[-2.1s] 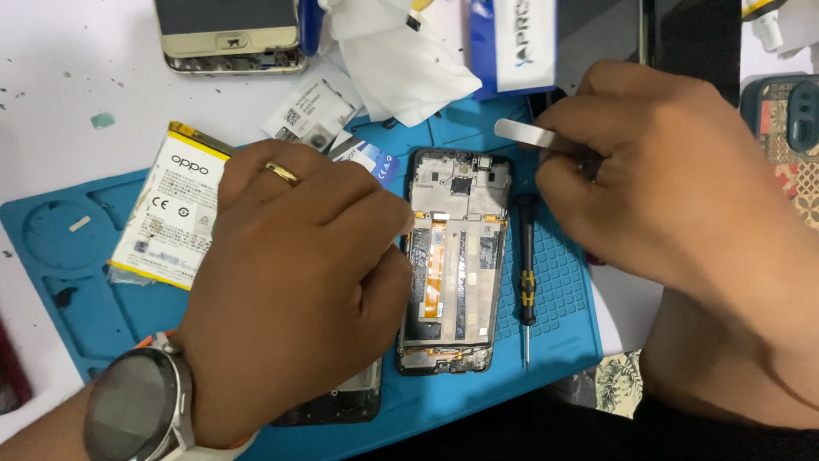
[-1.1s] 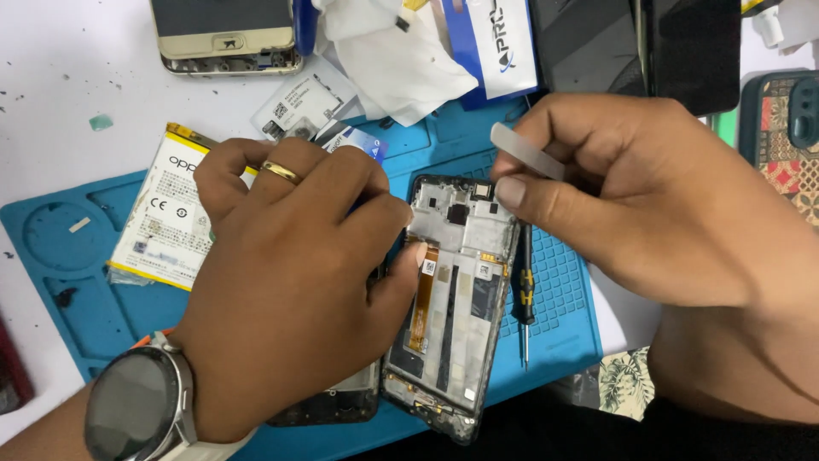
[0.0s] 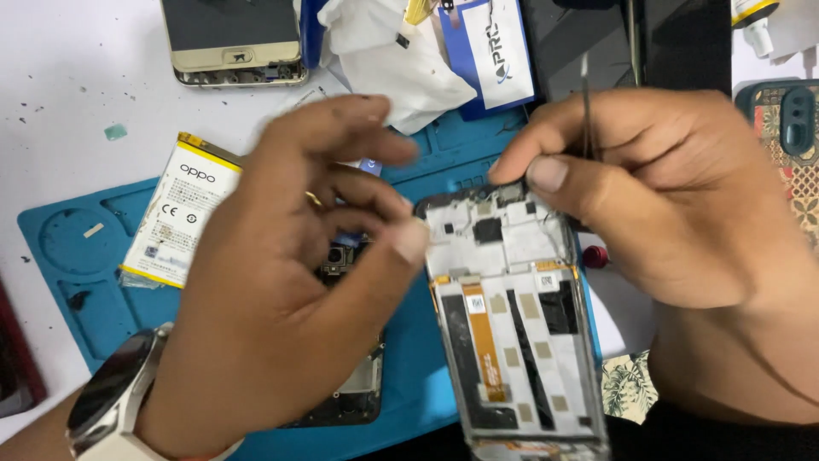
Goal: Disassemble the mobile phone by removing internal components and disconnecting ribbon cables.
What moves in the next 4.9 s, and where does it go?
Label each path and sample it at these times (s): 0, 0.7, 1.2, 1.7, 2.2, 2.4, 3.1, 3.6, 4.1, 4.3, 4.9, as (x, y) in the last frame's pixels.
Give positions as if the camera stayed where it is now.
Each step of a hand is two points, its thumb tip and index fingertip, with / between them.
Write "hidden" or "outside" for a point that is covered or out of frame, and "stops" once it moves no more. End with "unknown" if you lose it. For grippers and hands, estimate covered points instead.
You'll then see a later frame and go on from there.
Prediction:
phone midframe with orange ribbon cable: (512, 330) (431, 155) (475, 199) (452, 199) (449, 204) (450, 202) (450, 199) (448, 196) (448, 197) (449, 195) (448, 177)
curved metal tweezers: (589, 134) (611, 126) (644, 126) (680, 126) (673, 139) (669, 134) (651, 126) (642, 119) (647, 112) (651, 113) (628, 145)
left hand: (409, 225)/(374, 114) (352, 162)/(320, 122) (424, 217)/(439, 189) (426, 225)/(451, 168) (422, 226)/(446, 169) (421, 227)/(447, 170) (419, 223)/(446, 169) (417, 217)/(448, 164) (419, 221)/(448, 169) (418, 220)/(446, 165) (407, 199)/(431, 160)
right hand: (530, 160)/(501, 176) (522, 181)/(517, 147) (618, 100)/(601, 89) (706, 172)/(642, 145) (643, 134)/(615, 109) (666, 152)/(644, 120) (586, 165)/(555, 122) (579, 163)/(558, 124) (589, 147)/(567, 121) (589, 149)/(565, 129) (552, 171)/(539, 137)

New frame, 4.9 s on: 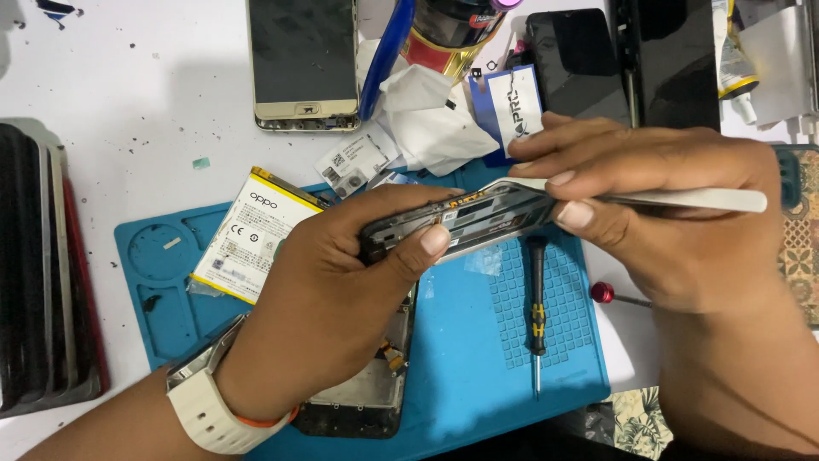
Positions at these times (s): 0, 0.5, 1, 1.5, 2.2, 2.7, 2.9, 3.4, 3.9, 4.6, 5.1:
phone midframe with orange ribbon cable: (480, 215) (480, 207) (476, 209) (481, 212) (486, 209) (490, 221) (491, 224) (488, 219) (492, 226) (482, 236) (478, 223)
curved metal tweezers: (623, 197) (623, 191) (618, 218) (631, 207) (646, 250) (613, 287) (614, 282) (653, 228) (621, 248) (583, 271) (548, 260)
left hand: (443, 231)/(462, 201) (448, 232)/(465, 188) (444, 238)/(465, 195) (448, 246)/(468, 194) (447, 243)/(472, 196) (451, 243)/(480, 198) (452, 245)/(479, 202) (453, 241)/(476, 198) (459, 253)/(479, 207) (463, 270)/(487, 217) (455, 262)/(470, 210)
right hand: (563, 214)/(552, 187) (562, 197)/(555, 179) (552, 219)/(548, 201) (558, 207)/(559, 190) (569, 244)/(565, 227) (541, 279)/(546, 269) (566, 284)/(550, 266) (593, 222)/(601, 199) (541, 226)/(538, 174) (503, 253)/(502, 230) (484, 243)/(489, 225)

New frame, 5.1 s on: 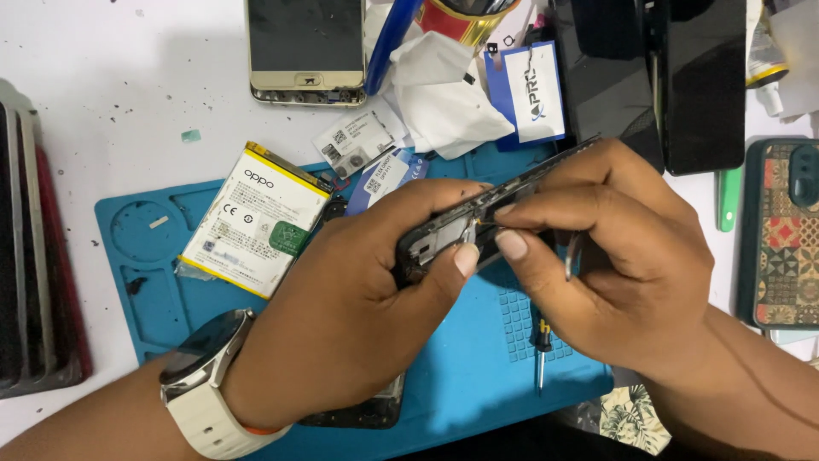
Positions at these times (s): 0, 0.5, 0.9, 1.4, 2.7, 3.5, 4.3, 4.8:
phone midframe with orange ribbon cable: (496, 211) (495, 221) (492, 225) (490, 227) (491, 202) (497, 205) (508, 240) (536, 241)
curved metal tweezers: (572, 254) (696, 204) (666, 217) (622, 220) (540, 291) (535, 304) (707, 124) (730, 152)
left hand: (472, 253)/(486, 197) (461, 231)/(465, 183) (473, 234)/(482, 191) (473, 236)/(479, 181) (452, 225)/(452, 170) (461, 226)/(457, 174) (460, 268)/(485, 224) (450, 285)/(510, 230)
right hand: (501, 233)/(508, 214) (725, 206)/(612, 167) (608, 227)/(596, 197) (557, 238)/(566, 209) (501, 302)/(495, 273) (517, 311)/(501, 257) (664, 110)/(670, 88) (742, 169)/(772, 91)

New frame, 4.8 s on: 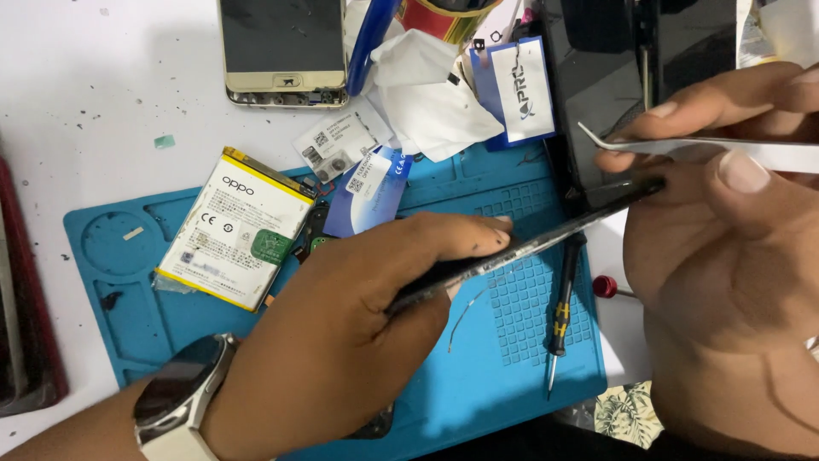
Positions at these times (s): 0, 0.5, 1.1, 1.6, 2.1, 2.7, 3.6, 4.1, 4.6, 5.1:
phone midframe with orange ribbon cable: (525, 247) (532, 255) (522, 262) (524, 260) (520, 259) (518, 262) (519, 260) (517, 259) (519, 266) (521, 259)
curved metal tweezers: (723, 151) (706, 149) (696, 269) (676, 273) (682, 253) (671, 267) (685, 266) (665, 258) (653, 266) (664, 263)
left hand: (437, 294)/(498, 235) (454, 303)/(513, 255) (458, 288)/(513, 246) (467, 299)/(506, 252) (470, 294)/(504, 239) (455, 290)/(501, 240) (451, 285)/(502, 236) (455, 286)/(503, 236) (439, 286)/(505, 245) (451, 288)/(506, 241)
right hand: (735, 168)/(766, 87) (722, 154)/(656, 130) (711, 267)/(631, 268) (668, 256)/(605, 268) (677, 254)/(651, 256) (629, 252)/(595, 261) (677, 267)/(666, 274) (693, 284)/(688, 256) (710, 279)/(644, 263) (689, 293)/(669, 262)

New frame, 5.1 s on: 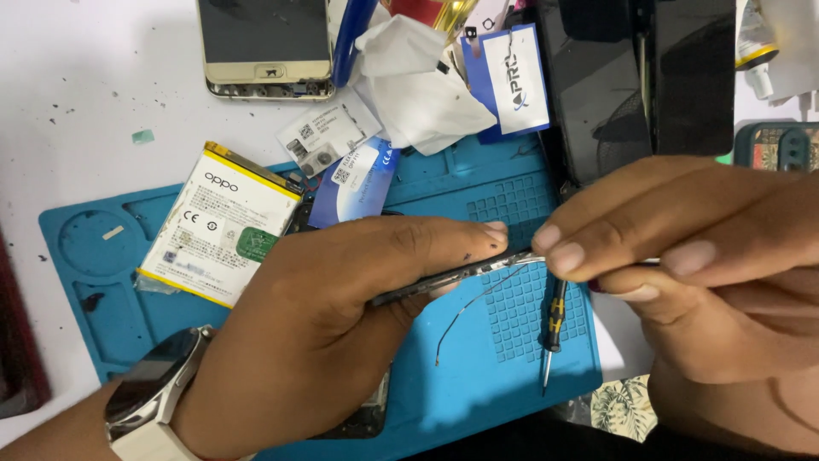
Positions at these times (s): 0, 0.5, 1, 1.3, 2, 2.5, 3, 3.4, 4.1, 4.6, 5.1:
phone midframe with orange ribbon cable: (509, 259) (510, 259) (502, 262) (492, 264) (502, 262) (502, 265) (496, 262) (502, 258) (511, 256) (504, 259) (500, 255)
curved metal tweezers: (657, 261) (665, 252) (632, 263) (629, 286) (654, 263) (660, 262) (634, 279) (651, 265) (669, 273) (659, 304) (638, 285)
left hand: (439, 289)/(493, 241) (436, 284)/(495, 235) (436, 287)/(489, 240) (435, 286)/(483, 239) (440, 291)/(491, 239) (434, 293)/(490, 243) (433, 289)/(486, 237) (441, 288)/(487, 237) (448, 290)/(492, 230) (452, 289)/(492, 231) (451, 287)/(491, 224)
right hand: (681, 291)/(661, 260) (657, 274)/(693, 242) (673, 292)/(626, 255) (629, 323)/(604, 274) (591, 264)/(585, 262) (635, 292)/(614, 256) (632, 343)/(606, 264) (597, 262)/(611, 266) (617, 293)/(646, 271) (650, 321)/(602, 287) (577, 313)/(625, 297)

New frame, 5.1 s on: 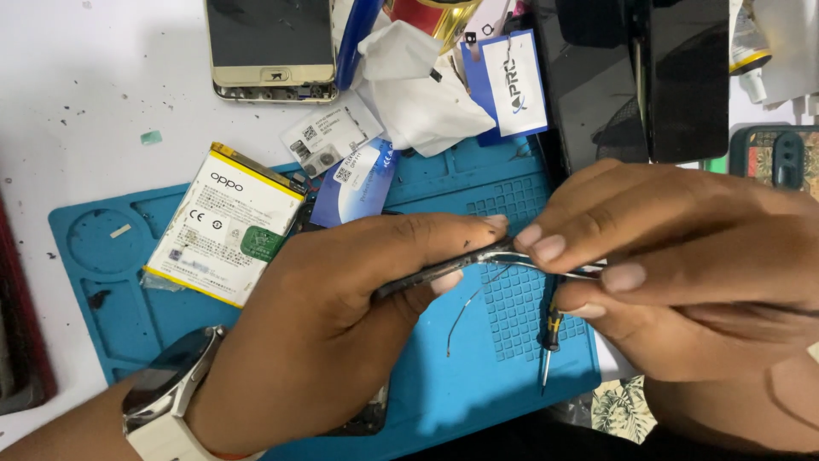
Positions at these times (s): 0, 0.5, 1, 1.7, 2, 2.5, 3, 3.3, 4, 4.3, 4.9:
phone midframe with orange ribbon cable: (499, 251) (505, 243) (514, 259) (511, 252) (503, 239) (474, 197) (446, 166) (451, 178) (462, 185) (464, 177) (414, 180)
curved metal tweezers: (633, 280) (705, 265) (732, 90) (733, 102) (725, 99) (727, 112) (670, 182) hidden hidden hidden (588, 170)
left hand: (452, 282)/(491, 220) (456, 267)/(493, 220) (452, 287)/(496, 237) (449, 281)/(491, 230) (449, 263)/(487, 218) (411, 202)/(432, 152) (370, 174)/(375, 105) (369, 174)/(375, 116) (402, 223)/(373, 150) (409, 238)/(373, 145) (416, 268)/(371, 153)
right hand: (575, 309)/(621, 291) (698, 290)/(717, 263) (666, 76)/(651, 84) (687, 103)/(698, 81) (667, 94)/(688, 81) outside/(733, 48) (799, 144)/(733, 150) (569, 193)/(582, 163) (549, 195)/(558, 156) (567, 178)/(581, 135) (544, 185)/(543, 138)

